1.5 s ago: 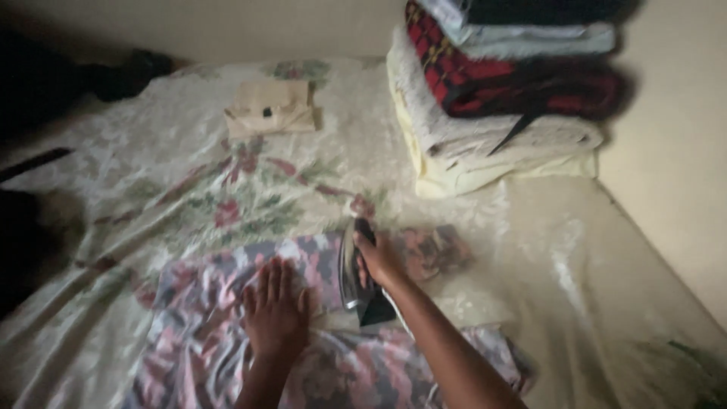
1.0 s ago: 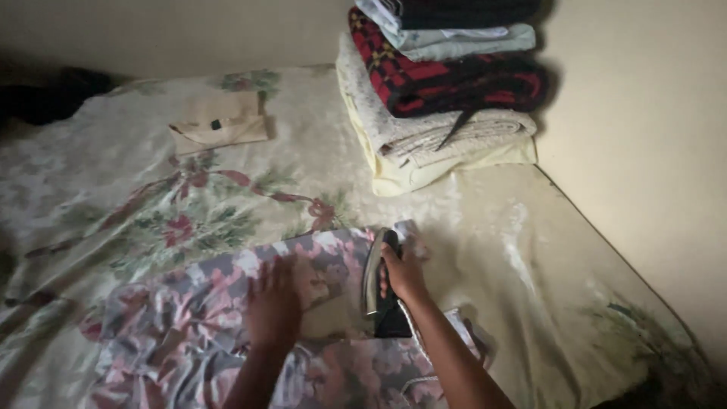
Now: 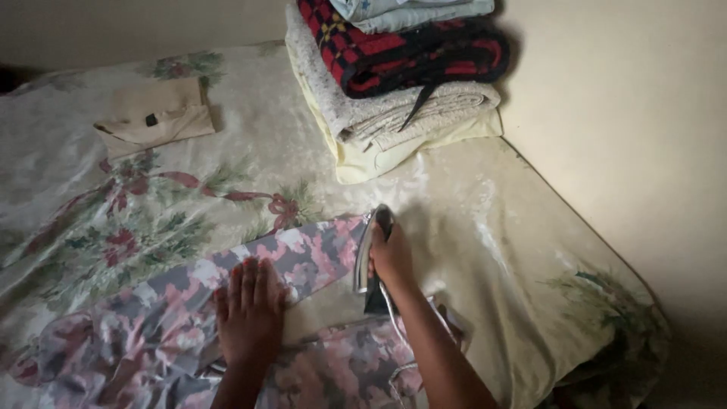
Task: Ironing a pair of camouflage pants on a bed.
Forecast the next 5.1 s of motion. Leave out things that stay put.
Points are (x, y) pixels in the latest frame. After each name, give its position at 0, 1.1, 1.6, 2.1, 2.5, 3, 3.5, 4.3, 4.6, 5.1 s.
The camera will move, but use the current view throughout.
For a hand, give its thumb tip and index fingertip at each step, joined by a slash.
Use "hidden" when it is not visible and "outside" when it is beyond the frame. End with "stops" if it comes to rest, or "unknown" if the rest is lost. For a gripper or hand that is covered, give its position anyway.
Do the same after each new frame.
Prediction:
black and silver iron: (374, 261) (327, 271) (336, 263) (287, 301) (261, 314) (217, 319) (222, 298) (183, 332) (172, 327) (174, 326)
pink and grey camouflage pants: (210, 341) (210, 341) (210, 341) (210, 341) outside outside outside (204, 388) (203, 389) (212, 383)
left hand: (283, 293)/(260, 262) (289, 301)/(258, 262) (156, 396)/(137, 374) outside (221, 399)/(209, 376) (233, 392)/(226, 383) (217, 397)/(218, 384) (73, 384)/(49, 402) (41, 381)/(62, 392) (59, 341)/(72, 345)
right hand: (373, 226)/(375, 236) (331, 222)/(329, 236) (342, 214)/(337, 227) (279, 255)/(283, 259) (242, 305)/(259, 274) (191, 322)/(218, 287) (185, 296)/(218, 269) (138, 352)/(160, 317) (134, 333)/(163, 299) (138, 328)/(168, 297)

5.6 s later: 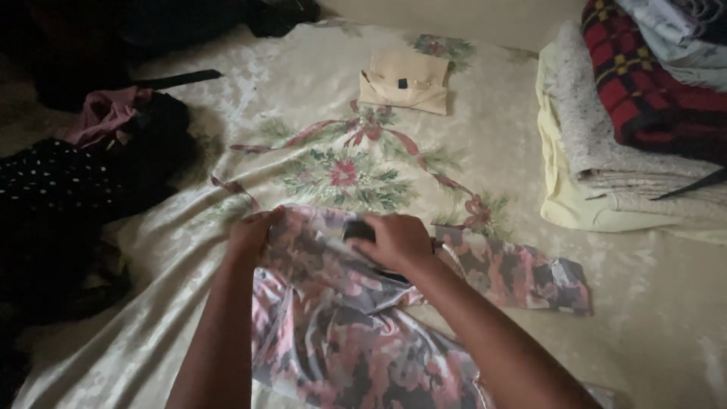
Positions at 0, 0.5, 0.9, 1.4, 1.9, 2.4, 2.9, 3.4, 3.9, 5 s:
black and silver iron: (377, 250) (365, 259) (359, 265) (361, 276) (344, 272) (348, 278) (367, 278) (348, 270) (369, 268) (400, 392)
pink and grey camouflage pants: (386, 307) (383, 309) (384, 309) (384, 316) (379, 319) (382, 318) (384, 322) (381, 317) (385, 313) (392, 321)
left hand: (280, 210)/(281, 219) (277, 238)/(275, 245) (269, 238)/(275, 243) (267, 235)/(273, 245) (267, 236)/(272, 244) (266, 232)/(271, 239) (267, 232)/(270, 240) (266, 230)/(271, 238) (268, 232)/(270, 239) (246, 302)/(219, 264)
right hand: (349, 247)/(369, 231) (352, 267)/(361, 240) (340, 269)/(357, 250) (342, 277)/(363, 255) (323, 274)/(343, 255) (329, 282)/(340, 254) (347, 280)/(369, 257) (332, 277)/(342, 250) (352, 272)/(372, 252) (392, 379)/(407, 347)

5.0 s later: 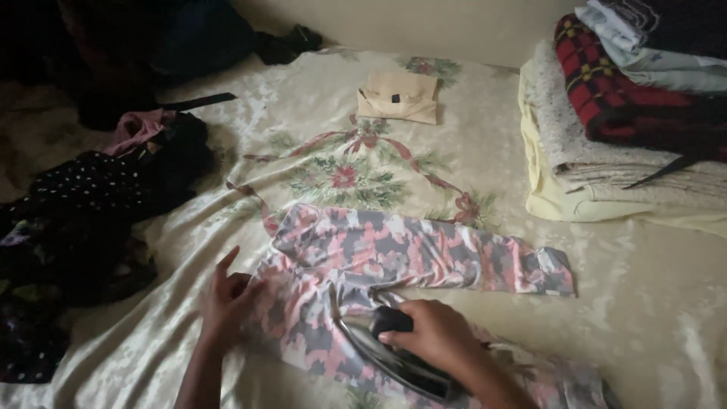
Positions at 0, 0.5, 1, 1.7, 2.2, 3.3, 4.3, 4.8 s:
black and silver iron: (394, 352) (377, 336) (351, 309) (362, 318) (348, 305) (334, 313) (384, 361) (361, 350)
left hand: (260, 284)/(238, 252) (273, 261)/(271, 271) (265, 254)/(273, 261) (262, 256)/(269, 262) (263, 254)/(270, 262) (256, 257)/(266, 262) (240, 307)/(240, 293) (236, 314)/(228, 295)
right hand: (386, 339)/(400, 316) (365, 323)/(382, 303) (331, 293)/(354, 275) (342, 296)/(367, 282) (333, 289)/(353, 269) (320, 292)/(341, 279) (375, 341)/(393, 322) (344, 327)/(337, 323)

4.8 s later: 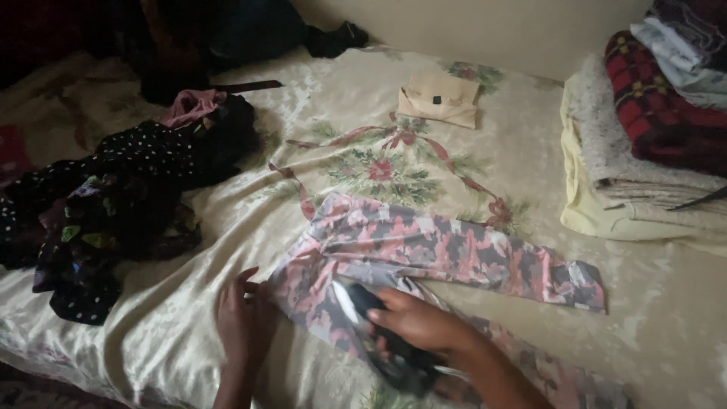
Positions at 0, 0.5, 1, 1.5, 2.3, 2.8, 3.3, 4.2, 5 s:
black and silver iron: (384, 339) (322, 298) (322, 304) (344, 328) (361, 236) (361, 232) (358, 235) (359, 234) (363, 225)
left hand: (264, 292)/(258, 273) (260, 284)/(258, 272) (261, 283)/(260, 272) (267, 273)/(266, 267) (319, 205)/(315, 211) (268, 215)/(268, 219) (294, 239)/(294, 252) stops
right hand: (370, 315)/(362, 311) (306, 263)/(313, 273) (299, 266)/(303, 288) (329, 294)/(333, 312) (347, 234)/(363, 220) (346, 228)/(367, 214) (342, 229)/(362, 214) (346, 230)/(361, 213) (345, 217)/(364, 205)

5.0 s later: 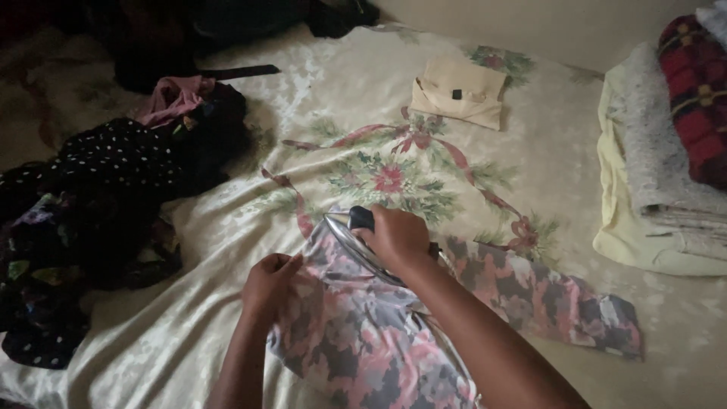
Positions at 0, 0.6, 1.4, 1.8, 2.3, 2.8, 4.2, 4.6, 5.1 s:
black and silver iron: (373, 243) (372, 246) (338, 262) (352, 255) (356, 273) (361, 264) (336, 356) (339, 373) (339, 363)
left hand: (297, 258)/(297, 268) (292, 260)/(294, 270) (288, 275)/(278, 271) (285, 274)/(271, 273) (286, 294)/(267, 288) (289, 275)/(286, 268) (266, 335)/(258, 342) (261, 328)/(258, 333) (259, 324)/(254, 333)
right hand: (352, 234)/(374, 220) (352, 236)/(377, 222) (323, 265)/(338, 240) (333, 259)/(349, 236) (338, 279)/(343, 248) (341, 255)/(363, 238) (316, 322)/(326, 322) (317, 337)/(322, 339) (320, 323)/(324, 320)

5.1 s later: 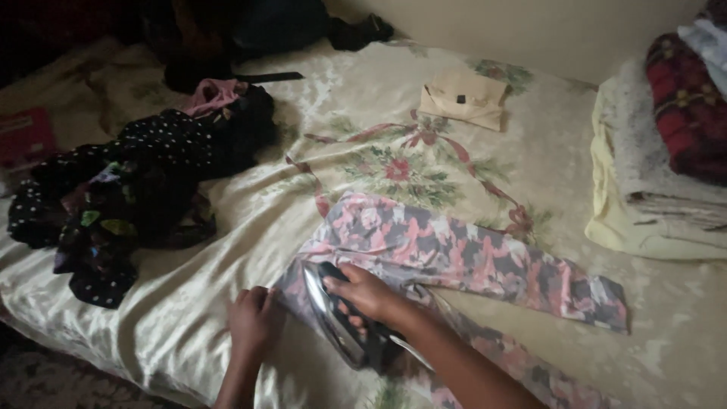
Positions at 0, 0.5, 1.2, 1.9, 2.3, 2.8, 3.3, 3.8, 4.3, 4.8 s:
black and silver iron: (344, 317) (391, 346) outside (433, 374) (398, 341) (381, 322) (385, 333) (373, 313) stops
pink and grey camouflage pants: (415, 286) (420, 287) (431, 286) (433, 287) (428, 288) (419, 289) stops
left hand: (273, 290)/(269, 300) (273, 290)/(269, 298) (284, 285)/(270, 295) (286, 281)/(274, 287) (283, 286)/(276, 288) (277, 288)/(267, 288) (344, 263)/(340, 258) (305, 252)/(300, 250) (303, 246)/(295, 250) (307, 245)/(295, 245)
right hand: (328, 280)/(332, 281) (377, 318)/(383, 324) outside (438, 373)/(453, 343) (385, 324)/(409, 313) (367, 302)/(393, 290) (374, 323)/(396, 305) (363, 300)/(390, 288) (363, 299)/(388, 289) (362, 293)/(389, 282)

